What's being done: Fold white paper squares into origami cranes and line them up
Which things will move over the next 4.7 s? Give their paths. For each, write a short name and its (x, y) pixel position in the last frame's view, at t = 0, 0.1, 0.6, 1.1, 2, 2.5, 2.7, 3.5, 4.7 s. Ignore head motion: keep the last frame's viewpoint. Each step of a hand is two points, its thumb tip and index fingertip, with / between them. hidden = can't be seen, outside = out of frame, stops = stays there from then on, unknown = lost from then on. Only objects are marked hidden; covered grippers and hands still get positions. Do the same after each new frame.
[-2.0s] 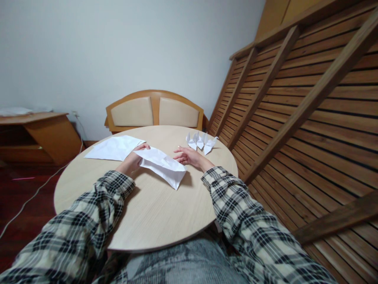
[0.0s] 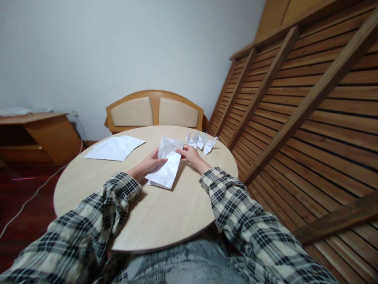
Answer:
creased white origami paper: (167, 163) (167, 163) (167, 163) (175, 158) (165, 141) (166, 144) (166, 144) (170, 144) (171, 143)
left hand: (169, 161)/(169, 149) (168, 161)/(169, 149) (168, 162)/(169, 151) (169, 164)/(171, 161) (162, 151)/(160, 150) (165, 155)/(165, 152) (165, 155)/(164, 150) (165, 156)/(166, 150) (151, 142)/(157, 149)
right hand: (174, 150)/(176, 151) (175, 149)/(177, 151) (181, 141)/(182, 149) (190, 136)/(190, 145) (168, 157)/(171, 159) (169, 155)/(170, 156) (170, 155)/(169, 155) (173, 151)/(175, 154) (178, 144)/(182, 148)

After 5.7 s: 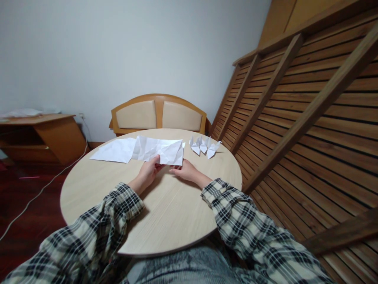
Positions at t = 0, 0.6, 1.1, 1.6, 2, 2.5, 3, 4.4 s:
creased white origami paper: (159, 151) (161, 153) (160, 152) (159, 150) (161, 149) (161, 147) (162, 147) (168, 150)
left hand: (160, 156)/(162, 155) (161, 157)/(162, 156) (166, 162)/(165, 160) (166, 164)/(169, 160) (166, 159)/(170, 158) (168, 159)/(167, 160) (168, 159)/(167, 161) (168, 164)/(167, 170)
right hand: (169, 171)/(167, 160) (185, 163)/(175, 151) (185, 163)/(176, 157) (182, 158)/(182, 157) (183, 152)/(186, 156) (182, 154)/(187, 158) (179, 157)/(180, 156) (177, 161)/(180, 161)

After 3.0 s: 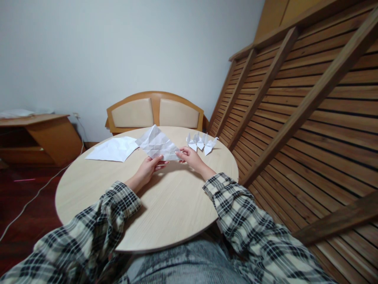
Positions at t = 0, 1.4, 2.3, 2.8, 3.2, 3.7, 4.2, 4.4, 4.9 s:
creased white origami paper: (158, 144) (164, 147) (158, 143) (156, 142) (158, 143) (156, 141) (159, 141) (165, 144) (169, 149)
left hand: (164, 156)/(164, 158) (165, 161)/(164, 167) (161, 156)/(160, 162) (160, 154)/(160, 161) (159, 154)/(159, 161) (155, 152)/(156, 158) (157, 153)/(156, 160) (161, 156)/(160, 162) (164, 159)/(163, 165)
right hand: (175, 153)/(176, 153) (174, 158)/(176, 158) (176, 154)/(179, 156) (179, 149)/(180, 152) (181, 148)/(183, 152) (181, 150)/(180, 152) stops

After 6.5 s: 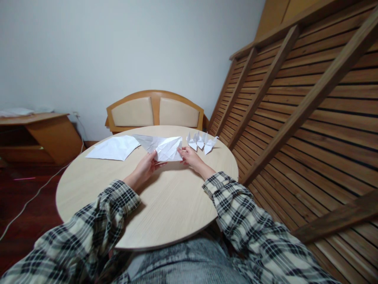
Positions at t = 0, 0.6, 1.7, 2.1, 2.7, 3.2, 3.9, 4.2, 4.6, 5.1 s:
creased white origami paper: (162, 148) (165, 152) (159, 149) (161, 150) (164, 145) (166, 147) (165, 148) (168, 153) (170, 156) (173, 153)
left hand: (157, 152)/(159, 152) (167, 160)/(166, 157) (156, 154)/(155, 153) (162, 156)/(160, 154) (159, 153)/(162, 154) (161, 152)/(164, 157) (164, 156)/(163, 158) (166, 158)/(165, 161) (168, 162)/(167, 164) (166, 158)/(165, 163)
right hand: (177, 148)/(178, 151) (176, 152)/(177, 151) (177, 156)/(172, 148) (175, 161)/(171, 158) (177, 149)/(178, 155) (178, 150)/(179, 150) (174, 156)/(175, 155) (172, 160)/(171, 159) (172, 157)/(172, 159) (176, 150)/(179, 156)

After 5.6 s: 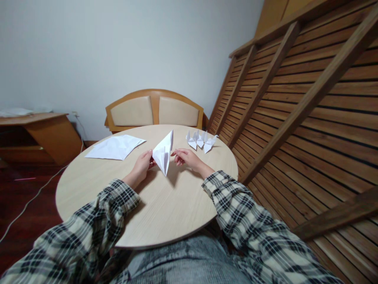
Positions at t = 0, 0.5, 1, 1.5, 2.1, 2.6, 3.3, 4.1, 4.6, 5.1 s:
creased white origami paper: (164, 152) (165, 155) (166, 156) (166, 156) (170, 160) (171, 161) (175, 153) (172, 153) (165, 154) (162, 158)
left hand: (155, 151)/(155, 156) (158, 153)/(157, 157) (160, 154)/(160, 157) (160, 153)/(161, 156) (160, 152)/(159, 158) (162, 152)/(159, 156) (173, 165)/(169, 150) (163, 163)/(167, 147) (161, 161)/(166, 154) (163, 156)/(165, 152)
right hand: (173, 150)/(172, 157) (174, 150)/(172, 158) (171, 152)/(174, 160) (171, 153)/(172, 156) (175, 159)/(173, 158) (173, 164)/(170, 161) (175, 159)/(172, 156) (170, 158)/(167, 152) (174, 159)/(168, 140) (175, 160)/(163, 147)

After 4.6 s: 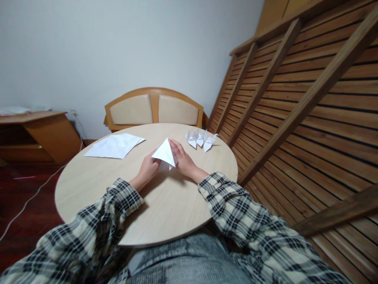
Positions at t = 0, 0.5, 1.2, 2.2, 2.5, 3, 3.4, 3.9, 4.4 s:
creased white origami paper: (165, 153) (162, 157) (164, 157) (161, 152) (168, 158) (170, 163) (171, 164) (173, 167) (176, 163)
left hand: (161, 160)/(165, 153) (163, 155)/(165, 151) (154, 146)/(164, 151) (161, 154)/(160, 147) (167, 159)/(167, 155) (170, 161)/(171, 158) (165, 154)/(166, 159) (168, 157)/(168, 162) (167, 156)/(166, 163)
right hand: (174, 158)/(168, 139) (175, 159)/(163, 146) (177, 159)/(165, 151) (176, 155)/(169, 155) (173, 153)/(175, 145) (170, 156)/(175, 154) (169, 157)/(171, 156) (173, 149)/(179, 156) (177, 145)/(183, 154)

